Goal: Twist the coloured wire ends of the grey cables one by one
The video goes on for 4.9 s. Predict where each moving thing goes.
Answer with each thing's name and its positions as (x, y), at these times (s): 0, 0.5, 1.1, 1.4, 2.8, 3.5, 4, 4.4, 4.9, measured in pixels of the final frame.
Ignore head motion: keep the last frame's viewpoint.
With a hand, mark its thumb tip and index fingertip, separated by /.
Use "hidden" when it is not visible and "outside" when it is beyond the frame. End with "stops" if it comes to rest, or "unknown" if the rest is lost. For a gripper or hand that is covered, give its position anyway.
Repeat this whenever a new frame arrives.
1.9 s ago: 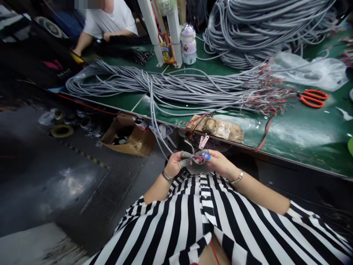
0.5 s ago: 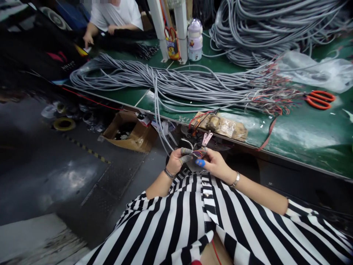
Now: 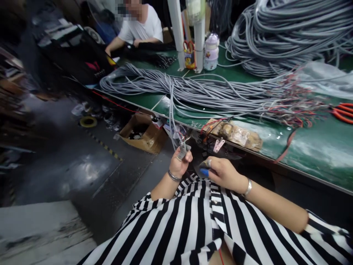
grey cable with coloured wire ends: (174, 144) (180, 142) (174, 145) (179, 142) (178, 151) stops
left hand: (186, 148)/(189, 150) (183, 160)/(188, 162) (203, 157)/(206, 154) (210, 151)/(212, 148) (211, 159)/(213, 158) (202, 171)/(206, 170) (206, 173)/(208, 172) (202, 172)/(204, 171) (202, 172)/(203, 170)
right hand: (205, 170)/(203, 171) (192, 158)/(192, 159) (241, 149)/(238, 157) (227, 138)/(224, 148) (225, 137)/(219, 147) (218, 161)/(219, 170) (217, 155)/(223, 158) (218, 163)/(214, 172) (222, 153)/(225, 160)

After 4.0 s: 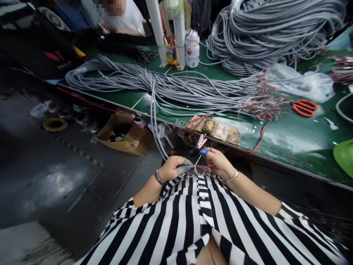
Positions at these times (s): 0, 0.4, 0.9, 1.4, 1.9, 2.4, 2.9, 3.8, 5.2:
left hand: (192, 170)/(193, 169) (188, 170)/(190, 168) (187, 169)/(189, 168) (192, 149)/(193, 146) (195, 152)/(195, 150) (196, 153)/(198, 152) (187, 170)/(190, 169) (196, 153)/(196, 152) (189, 164)/(193, 159)
right hand: (201, 151)/(207, 154) (202, 159)/(200, 168) (206, 149)/(209, 155) (207, 137)/(203, 148) (206, 134)/(201, 143) (206, 134)/(201, 143) (208, 139)/(203, 150) (207, 132)/(202, 143) (201, 165)/(205, 169)

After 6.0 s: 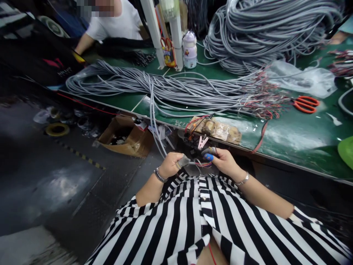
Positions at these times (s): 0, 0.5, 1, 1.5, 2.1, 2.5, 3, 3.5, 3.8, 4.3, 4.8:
left hand: (189, 161)/(184, 166) (195, 163)/(194, 159) (190, 161)/(192, 158) (194, 153)/(194, 149) (195, 153)/(195, 150) (196, 153)/(197, 151) (192, 167)/(193, 165) (191, 171)/(191, 168) (195, 168)/(194, 168) (191, 165)/(191, 162) (193, 153)/(192, 151)
right hand: (205, 157)/(203, 157) (200, 161)/(202, 161) (215, 141)/(215, 146) (203, 138)/(201, 145) (204, 132)/(200, 141) (204, 132)/(200, 141) (211, 138)/(202, 148) (206, 157)/(206, 161) (205, 169)/(200, 163) (211, 144)/(212, 148) (204, 138)/(203, 145)

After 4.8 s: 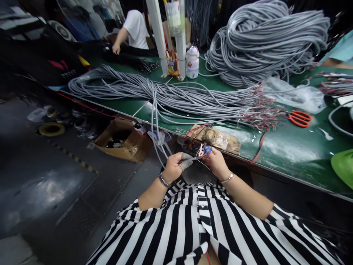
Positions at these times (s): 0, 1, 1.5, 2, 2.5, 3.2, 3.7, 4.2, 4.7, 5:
grey cable with coloured wire ends: (161, 160) (165, 161) (168, 161) (167, 161) (157, 157) (158, 163) (185, 170) (185, 170) (185, 170) hidden
grey cable with coloured wire ends: hidden hidden hidden hidden hidden hidden hidden (174, 117) (190, 113) (190, 136)
left hand: (193, 162)/(192, 159) (196, 161)/(195, 159) (198, 165)/(197, 165) (184, 174)/(183, 172) (174, 161)/(177, 161) (184, 165)/(184, 165) (182, 161)/(182, 156) (186, 127)/(189, 121) (195, 115)/(194, 114) (225, 171)/(226, 170)
right hand: (205, 146)/(204, 154) (206, 142)/(202, 152) (208, 143)/(203, 152) (213, 147)/(205, 159) (204, 156)/(203, 164) (201, 160)/(202, 165) (203, 161)/(206, 166) (205, 164)/(207, 173) (204, 168)/(205, 174) (203, 170)/(207, 176)

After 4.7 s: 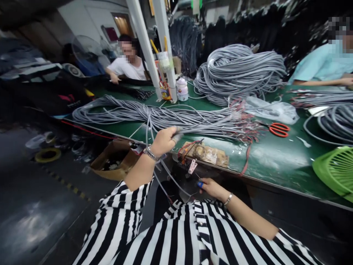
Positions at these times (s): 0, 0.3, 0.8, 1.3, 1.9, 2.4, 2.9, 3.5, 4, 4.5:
grey cable with coloured wire ends: (179, 133) (179, 154) (152, 178) (153, 175) (154, 178) stops
left hand: (183, 135)/(183, 133) (212, 185)/(214, 184) (175, 188)/(175, 189) (165, 186)/(170, 188) (173, 192)/(176, 194) (181, 188)/(182, 186) (183, 188)/(183, 187) (183, 189)/(184, 188) (182, 190)/(183, 189) (180, 191)/(181, 190)
right hand: (198, 184)/(200, 190) (197, 186)/(202, 192) (195, 183)/(197, 191) (169, 185)/(169, 178) (177, 187)/(180, 186) (188, 181)/(190, 180) (191, 183)/(193, 175) (190, 184)/(192, 178) (192, 182)/(191, 177) (197, 177)/(197, 178)

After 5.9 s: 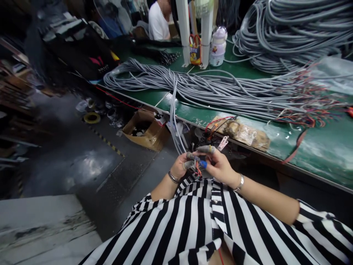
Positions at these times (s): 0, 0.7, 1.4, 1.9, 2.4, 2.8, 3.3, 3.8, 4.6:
grey cable with coloured wire ends: (178, 146) (175, 139) (180, 150) (177, 145) (179, 151) (180, 151) (179, 150) (177, 148) (176, 145)
left hand: (195, 164)/(195, 159) (187, 147)/(192, 151) (207, 155)/(208, 153) (199, 148)/(199, 151) (205, 160)/(207, 156) (205, 158)/(207, 155) (204, 155)/(204, 154) (197, 156)/(199, 155) (187, 156)/(191, 159)
right hand: (201, 163)/(196, 151) (210, 161)/(209, 161) (212, 158)/(209, 159) (203, 174)/(206, 175) (208, 159)/(209, 156) (209, 157)/(211, 156) (206, 171)/(204, 171) (215, 159)/(217, 156) (207, 164)/(199, 156)

